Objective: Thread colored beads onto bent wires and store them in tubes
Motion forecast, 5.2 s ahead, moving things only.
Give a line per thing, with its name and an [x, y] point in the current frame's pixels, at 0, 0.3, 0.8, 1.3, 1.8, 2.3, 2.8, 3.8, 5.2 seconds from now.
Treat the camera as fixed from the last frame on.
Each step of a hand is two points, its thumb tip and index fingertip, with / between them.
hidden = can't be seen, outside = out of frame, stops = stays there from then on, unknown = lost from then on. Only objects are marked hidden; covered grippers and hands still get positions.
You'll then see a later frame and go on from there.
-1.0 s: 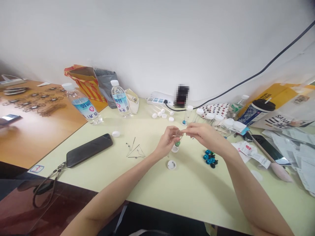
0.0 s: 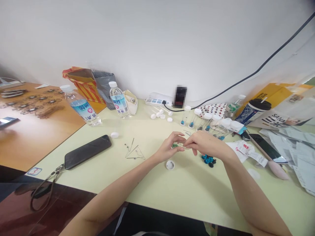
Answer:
clear tube with green bead and wire: [175, 145] [174, 144] [174, 146] [175, 144] [176, 147] [179, 149] [178, 149] [202, 134] [208, 134]
white tube cap: hidden hidden hidden hidden [230, 153] [186, 136] [182, 137] [210, 128] [212, 126]
left hand: [185, 150]/[185, 137] [184, 147]/[181, 135] [180, 141]/[176, 131] [180, 142]/[179, 133] [181, 143]/[180, 134] [184, 146]/[187, 140] [183, 146]/[185, 144] [166, 125]/[167, 119] [161, 142]/[161, 137]
right hand: [188, 146]/[195, 155] [189, 144]/[192, 152] [216, 131]/[214, 130] [244, 171]/[244, 171] [224, 154]/[223, 145] [186, 137]/[181, 133] [186, 142]/[178, 133] [206, 133]/[208, 123] [178, 150]/[174, 149]

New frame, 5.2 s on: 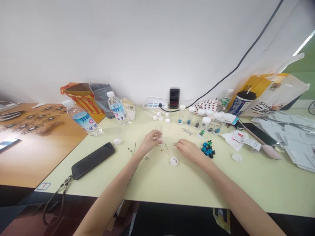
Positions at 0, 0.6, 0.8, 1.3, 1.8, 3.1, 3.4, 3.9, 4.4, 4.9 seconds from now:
blue metallic bead: hidden hidden hidden hidden hidden [194, 154] [185, 156] stops
bent wire with small green tip: hidden hidden hidden hidden hidden hidden hidden hidden [158, 144] [182, 147]
left hand: [162, 142]/[161, 137] [154, 152]/[153, 148] [156, 151]/[157, 151] [159, 153]/[163, 151] [160, 152]/[162, 155] [137, 153]/[139, 154] [137, 149]/[139, 152] [138, 146]/[140, 150] [156, 142]/[157, 145] [179, 146]/[179, 150]
right hand: [179, 147]/[175, 147] [192, 138]/[189, 137] [192, 139]/[187, 133] [194, 140]/[191, 139] [191, 143]/[192, 138] [196, 149]/[195, 152] [187, 153]/[188, 154] [187, 156]/[183, 155] [182, 149]/[175, 145] [187, 141]/[184, 144]

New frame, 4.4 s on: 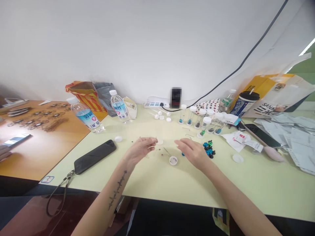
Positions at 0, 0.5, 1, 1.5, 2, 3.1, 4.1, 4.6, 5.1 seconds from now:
bent wire with small green tip: [158, 142] [182, 146] [186, 147] [185, 146] [185, 145] [185, 143] stops
small metal hex key: hidden hidden hidden hidden hidden hidden [190, 135] [179, 146] [173, 157]
left hand: [156, 140]/[157, 143] [179, 145]/[178, 149] [169, 145]/[171, 148] [171, 154]/[172, 155] [169, 151]/[169, 153] [167, 148]/[174, 149] [173, 151]/[175, 150] [173, 165]/[175, 158] [172, 165]/[174, 158]
right hand: [182, 147]/[174, 143] [187, 140]/[184, 142] [187, 145]/[187, 148] [187, 145]/[187, 148] [187, 145]/[186, 148] [191, 140]/[187, 138] [195, 136]/[192, 136] [184, 145]/[182, 146] [177, 157]/[176, 159]

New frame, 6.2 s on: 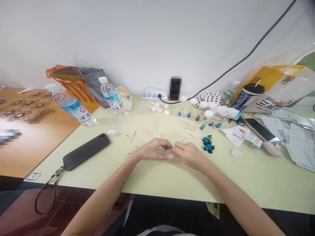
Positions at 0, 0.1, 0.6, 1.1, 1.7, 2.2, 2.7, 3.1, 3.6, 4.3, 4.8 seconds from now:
small white dish of screws: [169, 153] [168, 153] [169, 153] [169, 152] [169, 153] [169, 153] [169, 154] [168, 153] [168, 153] [168, 151] [167, 147]
left hand: [170, 162]/[172, 153] [170, 161]/[172, 152] [170, 159]/[171, 152] [169, 160]/[171, 151] [170, 161]/[172, 153] [170, 161]/[172, 153] [169, 161]/[172, 153] [169, 161]/[171, 153] [169, 160]/[171, 153] [169, 157]/[170, 150] [169, 154]/[170, 146]

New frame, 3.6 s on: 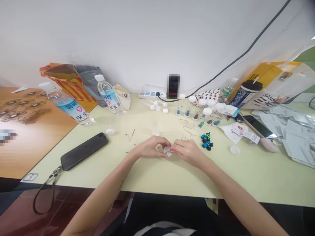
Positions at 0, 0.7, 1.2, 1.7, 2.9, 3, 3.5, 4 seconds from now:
blue metallic bead: hidden hidden hidden [179, 143] [177, 139] [176, 139] [173, 139] [173, 138]
bent wire with small green tip: [184, 136] [184, 136] [184, 136] [184, 136] [175, 126] stops
small metal hex key: [169, 150] [168, 149] [170, 145] [188, 129] [188, 129] [188, 128] [184, 136] [181, 141]
left hand: [168, 158]/[170, 151] [168, 155]/[169, 148] [168, 152]/[169, 144] [173, 156]/[172, 147] [179, 141]/[183, 136] [178, 141]/[183, 136] [178, 144]/[176, 139] [178, 142]/[179, 137]
right hand: [172, 150]/[172, 151] [170, 149]/[170, 151] [171, 144]/[173, 148] [192, 128]/[190, 132] [194, 131]/[192, 134] [193, 131]/[191, 134] [187, 137]/[187, 139] [185, 141]/[185, 144]

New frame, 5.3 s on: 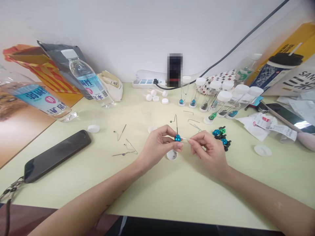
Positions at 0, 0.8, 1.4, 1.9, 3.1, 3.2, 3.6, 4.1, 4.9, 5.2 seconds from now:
blue metallic bead: [178, 138] [178, 139] [178, 139] [176, 139] [173, 137] stops
bent wire with small green tip: [176, 121] [180, 125] [180, 129] [179, 137] [168, 127] [167, 126] [170, 130] [167, 125] stops
left hand: [184, 145]/[176, 139] [181, 143]/[177, 141] [181, 143]/[182, 141] [181, 141]/[183, 143] [181, 140]/[179, 140] [182, 140]/[179, 140] [181, 141]/[180, 139] [180, 137]/[178, 137] [181, 140]/[178, 139] [182, 142]/[180, 141]
right hand: [191, 141]/[192, 145] [191, 144]/[191, 148] [190, 143]/[192, 148] [189, 142]/[186, 139] [192, 140]/[188, 133] [195, 140]/[188, 139] [192, 140]/[186, 138] [190, 143]/[185, 138] [191, 141]/[186, 137] [195, 140]/[186, 140]

